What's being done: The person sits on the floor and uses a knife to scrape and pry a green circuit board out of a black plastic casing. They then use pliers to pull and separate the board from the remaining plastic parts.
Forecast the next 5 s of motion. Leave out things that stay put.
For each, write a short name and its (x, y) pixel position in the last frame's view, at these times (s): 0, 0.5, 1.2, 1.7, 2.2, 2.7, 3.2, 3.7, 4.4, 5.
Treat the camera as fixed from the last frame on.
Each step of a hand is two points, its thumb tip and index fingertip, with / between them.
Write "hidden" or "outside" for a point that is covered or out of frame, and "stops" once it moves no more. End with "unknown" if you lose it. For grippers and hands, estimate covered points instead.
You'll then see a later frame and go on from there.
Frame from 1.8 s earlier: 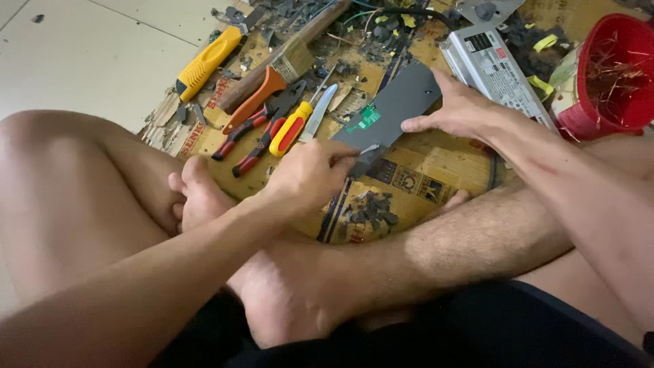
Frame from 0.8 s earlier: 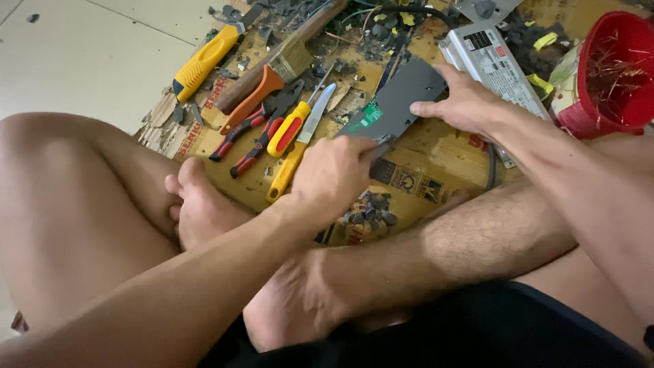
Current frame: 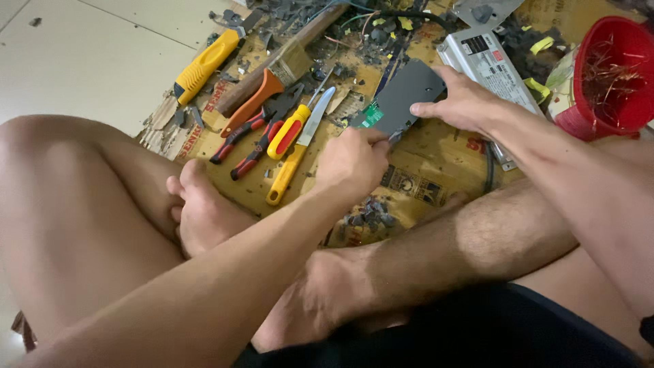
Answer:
dark grey encased circuit board: (393, 107) (382, 116) (382, 116) (382, 116) (382, 116) (382, 116) (375, 118) (362, 111) (362, 145) (354, 162)
flat-blade prying screwdriver: (384, 144) (347, 152) (339, 172) (340, 171) (345, 169) (337, 171) (334, 166) (300, 128) (313, 150) (320, 191)
left hand: (379, 146)/(394, 151) (344, 165)/(357, 161) (336, 191)/(335, 193) (339, 185)/(341, 185) (341, 184)/(340, 183) (338, 180)/(335, 181) (337, 176)/(336, 181) (299, 134)/(292, 120) (319, 152)/(320, 150) (324, 194)/(315, 198)
right hand: (412, 108)/(432, 67) (415, 113)/(442, 100) (418, 127)/(426, 127) (391, 130)/(402, 129) (403, 130)/(402, 140) (385, 122)/(377, 114) (402, 128)/(365, 82) (374, 135)/(375, 86) (362, 159)/(381, 133) (361, 179)/(356, 139)

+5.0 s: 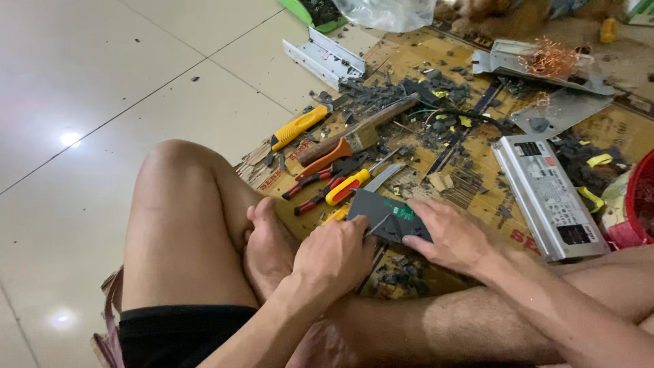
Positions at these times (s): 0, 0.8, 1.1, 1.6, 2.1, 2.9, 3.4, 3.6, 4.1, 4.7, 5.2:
dark grey encased circuit board: (401, 221) (395, 220) (394, 220) (386, 232) (378, 229) (379, 228) (378, 229) (378, 229) (378, 230) (374, 232) (378, 225)
left hand: (370, 236)/(362, 240) (371, 233)/(357, 236) (372, 233)/(356, 237) (350, 247)/(357, 244) (341, 245)/(353, 243) (344, 248)/(355, 240) (340, 248)/(350, 246) (341, 252)/(348, 247) (343, 249)/(351, 247) (348, 247)/(357, 242) (358, 235)/(364, 241)
right hand: (404, 237)/(406, 203) (396, 241)/(413, 225) (407, 255)/(407, 221) (402, 262)/(400, 231) (386, 259)/(379, 227) (391, 251)/(382, 229) (392, 254)/(389, 228) (391, 259)/(388, 224) (393, 257)/(388, 234) (398, 253)/(391, 238) (396, 242)/(383, 220)

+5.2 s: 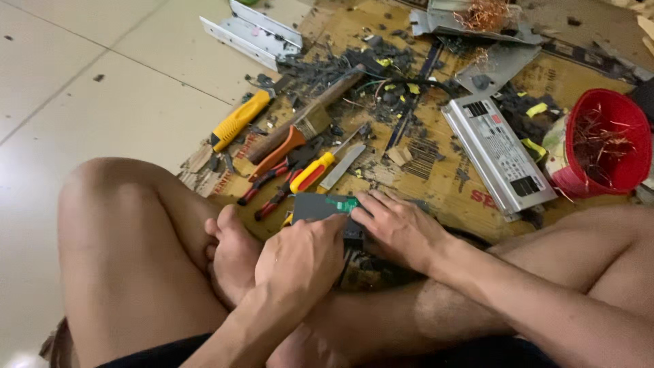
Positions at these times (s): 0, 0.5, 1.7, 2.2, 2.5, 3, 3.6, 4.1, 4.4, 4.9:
dark grey encased circuit board: (349, 217) (357, 217) (389, 184) (391, 181) stops
flat-blade prying screwdriver: hidden (353, 236) (391, 211) (400, 200) (404, 197) (406, 192) hidden hidden hidden (389, 165)
left hand: (332, 237)/(339, 242) (345, 244)/(340, 256) (383, 223)/(393, 215) (394, 218)/(405, 206) (390, 220)/(400, 205) (398, 224)/(399, 200) (397, 214)/(404, 197) (401, 203)/(403, 201) (401, 196)/(407, 200) (391, 175)/(394, 169)
right hand: (370, 232)/(354, 213) (384, 251)/(382, 192) (412, 222)/(429, 184) (423, 223)/(427, 186) (421, 223)/(431, 186) (416, 224)/(429, 188) (429, 196)/(425, 200) (413, 217)/(426, 196) (398, 226)/(432, 192) (406, 186)/(412, 177)

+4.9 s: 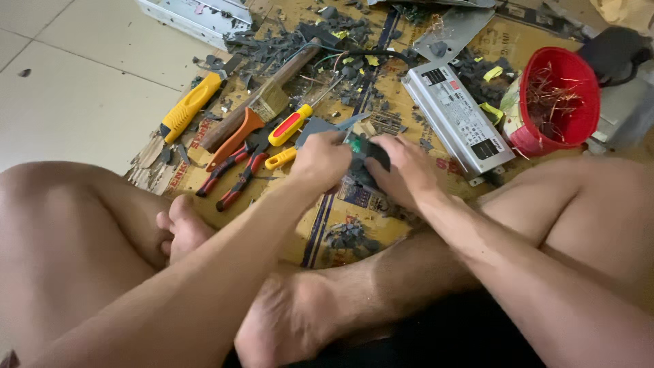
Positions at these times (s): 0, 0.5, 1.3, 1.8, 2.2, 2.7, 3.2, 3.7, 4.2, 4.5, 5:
dark grey encased circuit board: (350, 151) (343, 153) (342, 153) (340, 152) (318, 184) (334, 168) (334, 170) (332, 170) stops
flat-blade prying screwdriver: (345, 138) (341, 179) (344, 184) (334, 186) (333, 190) (331, 195) (325, 195) (331, 196) (336, 189) (335, 188) (327, 198)
left hand: (347, 149)/(352, 142) (332, 190)/(336, 201) (327, 197)/(342, 196) (331, 192)/(342, 184) (347, 137)/(341, 140) (324, 208)/(333, 215) (319, 205)/(330, 200) (318, 205)/(331, 213) (323, 212)/(335, 207) (318, 212)/(333, 212) (319, 191)/(323, 184)
right hand: (367, 159)/(372, 149) (351, 182)/(373, 144) (357, 185)/(375, 146) (360, 183)/(376, 146) (344, 199)/(343, 174) (351, 196)/(364, 155) (354, 196)/(364, 157) (355, 198)/(365, 158) (359, 195)/(363, 158) (359, 195)/(364, 155) (342, 188)/(339, 167)

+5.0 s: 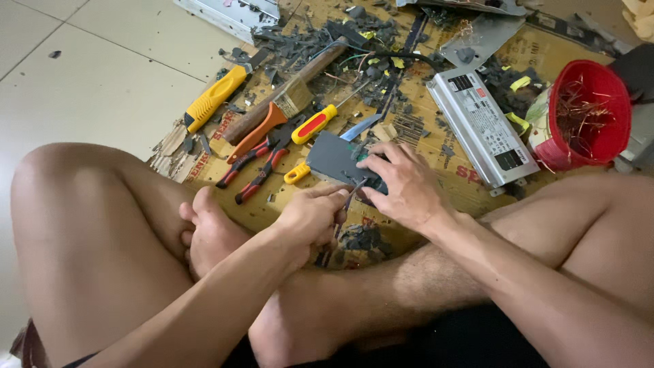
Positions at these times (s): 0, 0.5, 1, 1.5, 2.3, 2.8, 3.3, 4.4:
dark grey encased circuit board: (356, 166) (360, 167) (358, 167) (366, 174) (359, 170) (363, 162) (374, 180) (370, 176)
flat-blade prying screwdriver: (348, 197) (348, 196) (349, 194) (339, 193) (339, 184) (335, 189) (320, 187) (332, 182)
left hand: (342, 190)/(344, 184) (345, 191)/(348, 186) (346, 190)/(345, 184) (339, 199)/(342, 189) (333, 192)/(344, 188) (330, 185)/(332, 177) (317, 194)/(320, 197) (328, 193)/(335, 193)
right hand: (364, 188)/(362, 167) (363, 187)/(366, 176) (368, 181)/(369, 179) (393, 159)/(390, 157) (352, 200)/(380, 159) (370, 195)/(384, 156) (350, 188)/(349, 168) (352, 195)/(368, 154)

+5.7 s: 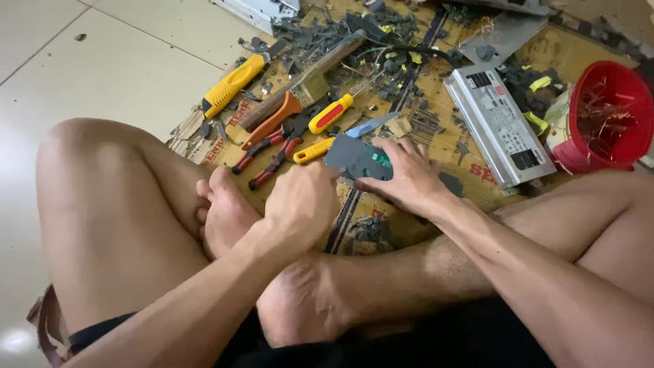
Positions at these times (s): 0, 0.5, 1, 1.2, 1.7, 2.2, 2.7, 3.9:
flat-blade prying screwdriver: (338, 173) (339, 169) (349, 155) (353, 151) (342, 157) (329, 164) (328, 150) (339, 154)
left hand: (330, 186)/(336, 192) (333, 176)/(341, 177) (340, 177)/(348, 175) (348, 163)/(352, 162) (344, 153)/(349, 156) (318, 179)/(325, 186) (333, 158)/(327, 162) (340, 160)/(339, 170)
right hand: (355, 179)/(376, 145) (354, 176)/(375, 144) (349, 178)/(378, 144) (351, 180)/(381, 142) (350, 178)/(381, 144) (341, 178)/(372, 140) (342, 180)/(367, 141) (337, 180)/(367, 143)

